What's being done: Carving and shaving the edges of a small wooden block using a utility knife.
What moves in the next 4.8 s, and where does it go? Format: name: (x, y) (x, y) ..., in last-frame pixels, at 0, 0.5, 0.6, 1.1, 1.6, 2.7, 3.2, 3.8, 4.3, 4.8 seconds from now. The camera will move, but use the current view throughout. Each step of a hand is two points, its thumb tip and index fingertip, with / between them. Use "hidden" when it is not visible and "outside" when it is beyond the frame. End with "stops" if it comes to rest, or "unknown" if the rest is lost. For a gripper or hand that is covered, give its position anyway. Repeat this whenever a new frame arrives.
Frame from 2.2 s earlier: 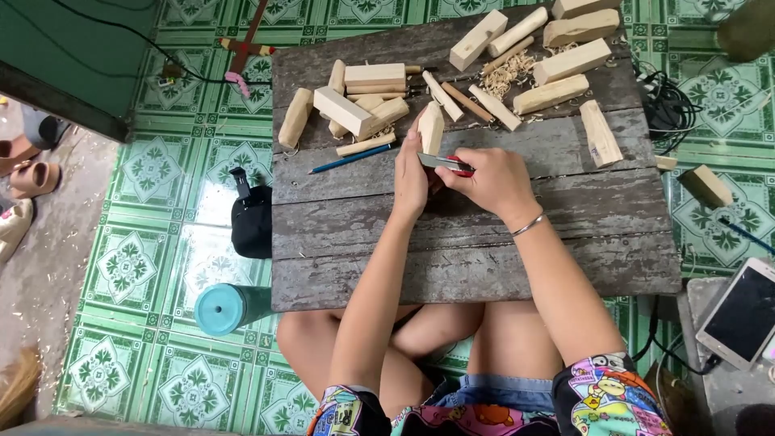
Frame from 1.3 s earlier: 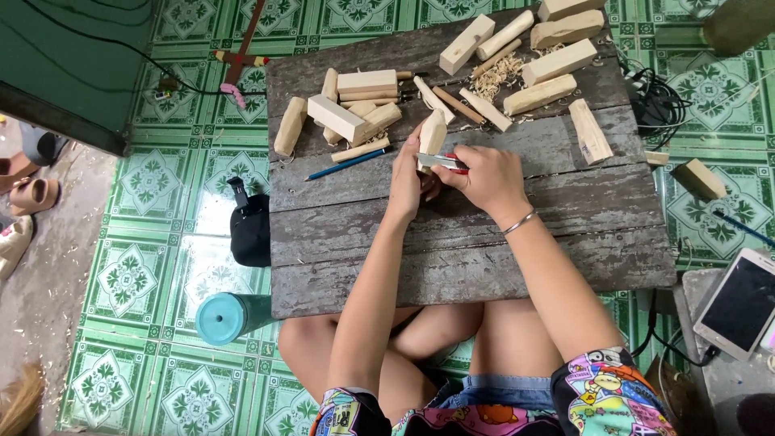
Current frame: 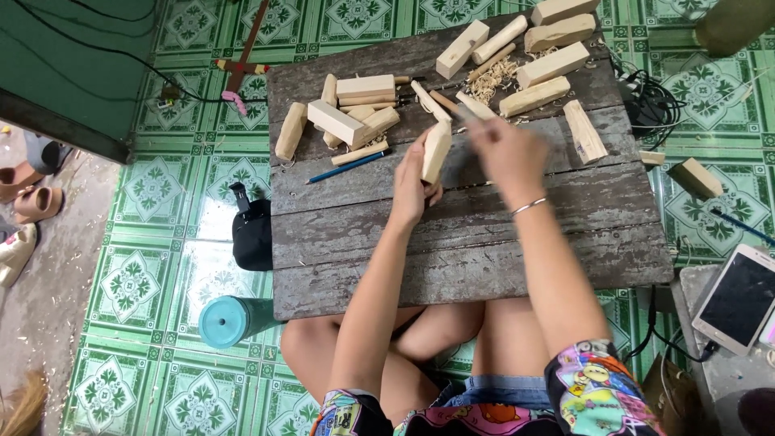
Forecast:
small whittled wooden block: (436, 150) (429, 139) (430, 139) (417, 132) (434, 139) (433, 141) (433, 144) stops
red utility knife: (473, 124) (450, 163) (453, 158) (461, 151) (463, 144) (457, 153) (460, 147) (462, 145) stops
left hand: (417, 143)/(436, 128) (411, 138)/(424, 125) (412, 137)/(422, 127) (409, 139)/(410, 130) (436, 148)/(429, 124) (414, 137)/(431, 121) (415, 137)/(432, 123) stops
right hand: (466, 122)/(482, 135) (436, 170)/(462, 169) (438, 163)/(463, 165) (442, 154)/(468, 161) (448, 147)/(477, 157) (439, 161)/(473, 161) (441, 153)/(476, 158) (444, 150)/(480, 157) (447, 147)/(482, 156) (450, 147)/(480, 152)

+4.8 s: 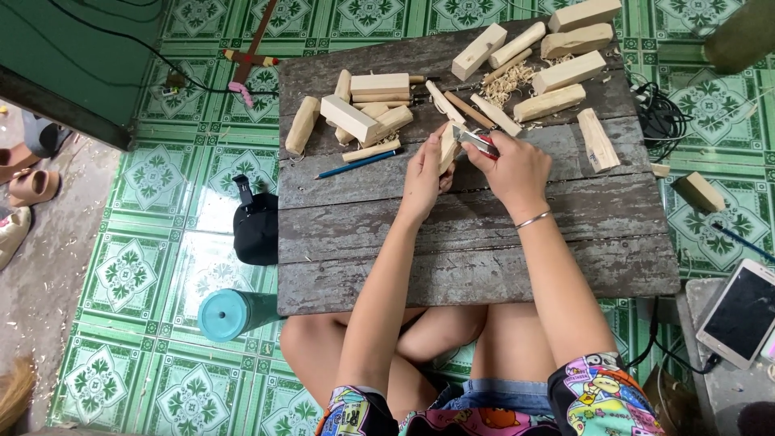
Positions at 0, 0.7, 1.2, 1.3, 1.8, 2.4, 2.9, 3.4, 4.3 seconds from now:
small whittled wooden block: (448, 147) (442, 138) (440, 138) (441, 138) (448, 142) (447, 144) (457, 148) (434, 139) (443, 139)
red utility knife: (478, 143) (468, 158) (463, 161) (464, 160) (473, 150) (476, 145) (545, 105) (459, 163) (463, 160)
left hand: (433, 136)/(450, 125) (422, 134)/(438, 116) (417, 135)/(434, 115) (419, 136)/(435, 116) (430, 137)/(445, 120) (430, 137)/(447, 120) (436, 141)/(456, 129) (412, 131)/(434, 114) (423, 136)/(440, 121)
right hand: (464, 147)/(493, 154) (458, 165)/(482, 165) (449, 168)/(479, 170) (449, 166)/(481, 169) (457, 154)/(487, 160) (460, 149)/(490, 155) (539, 101)/(543, 127) (447, 169)/(473, 171) (446, 167)/(479, 167)

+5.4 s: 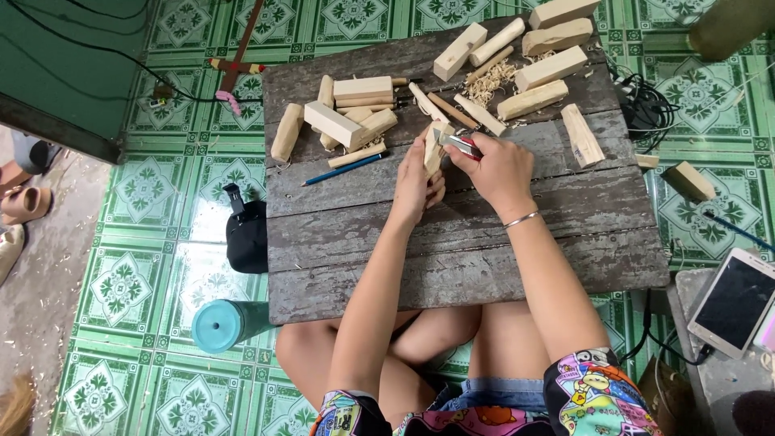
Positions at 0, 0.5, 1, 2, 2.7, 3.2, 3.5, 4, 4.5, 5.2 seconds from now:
small whittled wooden block: (435, 147) (437, 147) (450, 160) (428, 141) (428, 140) (430, 141) (432, 142) (434, 148) (434, 142) (429, 141)
red utility knife: (463, 147) (464, 143) (457, 151) (443, 167) (442, 166) (444, 162) (450, 155) (460, 139) (449, 160) (443, 164)
left hand: (418, 140)/(435, 127) (419, 140)/(439, 127) (432, 146)/(455, 139) (405, 139)/(422, 123) (405, 139)/(422, 123) (407, 142)/(423, 126) (408, 142)/(425, 124) (418, 142)/(435, 125) (411, 139)/(426, 121) (407, 141)/(424, 124)
right hand: (444, 150)/(479, 160) (448, 147)/(481, 156) (519, 114)/(527, 128) (448, 154)/(466, 178) (448, 155)/(471, 182) (451, 152)/(471, 176) (458, 146)/(472, 168) (474, 131)/(482, 161) (453, 147)/(468, 172) (451, 151)/(474, 181)

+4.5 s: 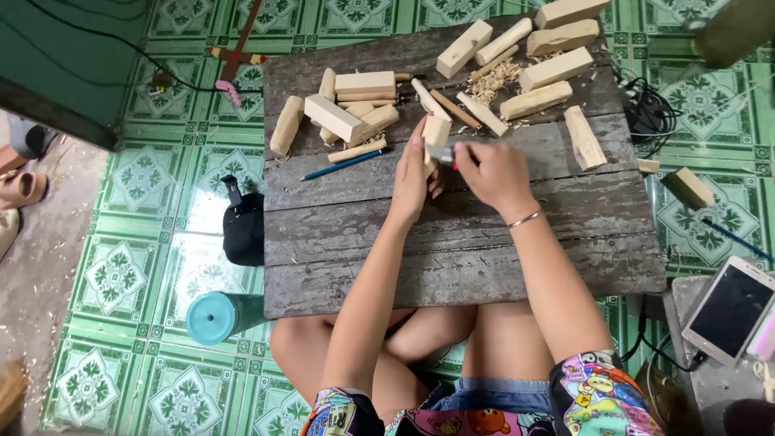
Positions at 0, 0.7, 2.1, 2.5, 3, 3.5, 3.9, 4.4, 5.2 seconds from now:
red utility knife: (449, 157) (443, 162) (460, 146) (442, 166) (442, 164) (443, 167) (441, 168) (439, 166) (452, 154)

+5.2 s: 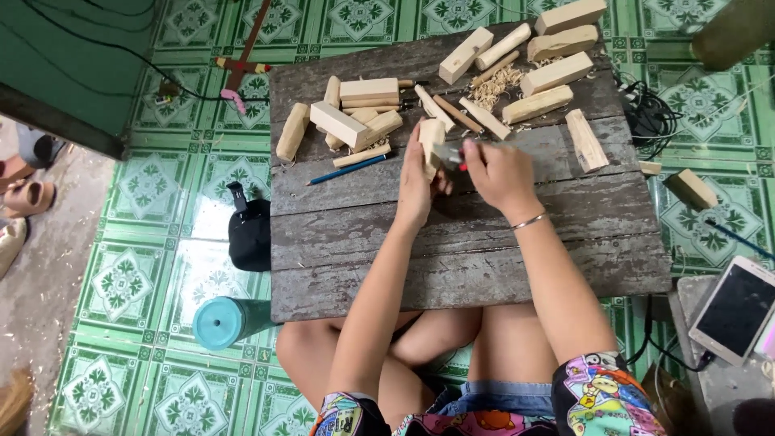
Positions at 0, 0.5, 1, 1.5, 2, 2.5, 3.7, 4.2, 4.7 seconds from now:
small whittled wooden block: (431, 145) (433, 142) (431, 142) (434, 142) (440, 144) (433, 141) (446, 153) (441, 145) (432, 141)
red utility knife: (455, 159) (444, 170) (442, 168) (441, 169) (451, 155) (443, 170) (469, 143) (451, 159) (441, 169)
left hand: (413, 146)/(421, 125) (414, 142)/(427, 124) (412, 143)/(425, 123) (415, 142)/(431, 123) (419, 145)/(432, 123) (413, 143)/(426, 120) (429, 150)/(445, 127) (415, 141)/(432, 124) (408, 137)/(424, 117)
right hand: (462, 146)/(474, 172) (454, 154)/(475, 188) (452, 153)/(470, 183) (451, 152)/(468, 180) (458, 145)/(471, 172) (451, 151)/(473, 189) (486, 132)/(490, 170) (453, 148)/(469, 174) (449, 152)/(471, 187)

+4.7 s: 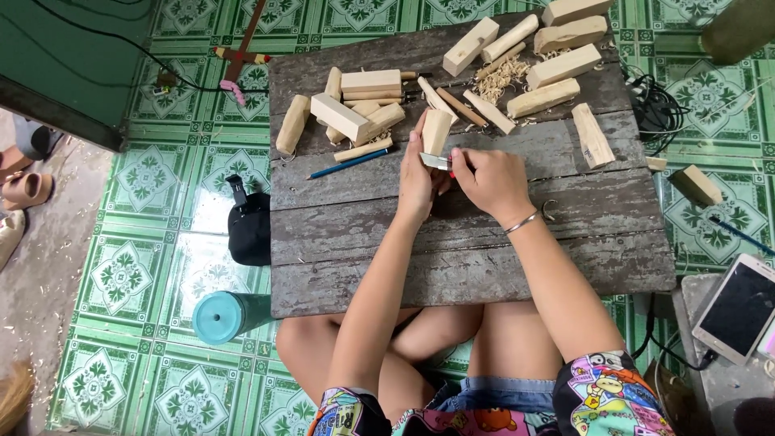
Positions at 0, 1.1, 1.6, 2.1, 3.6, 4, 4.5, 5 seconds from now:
red utility knife: (444, 163) (446, 162) (451, 158) (461, 152) (456, 160) (449, 164) stops
left hand: (411, 130)/(427, 110) (416, 133)/(430, 114) (417, 134)/(436, 116) (424, 138)/(444, 118) (423, 133)/(433, 118) (422, 131)/(434, 119) (421, 134)/(428, 118) (421, 134)/(430, 114)
right hand: (453, 146)/(474, 182) (460, 145)/(477, 180) (466, 141)/(481, 178) (476, 138)/(489, 170) (463, 144)/(483, 176) (457, 144)/(480, 179) (460, 144)/(477, 179) (466, 143)/(479, 179)

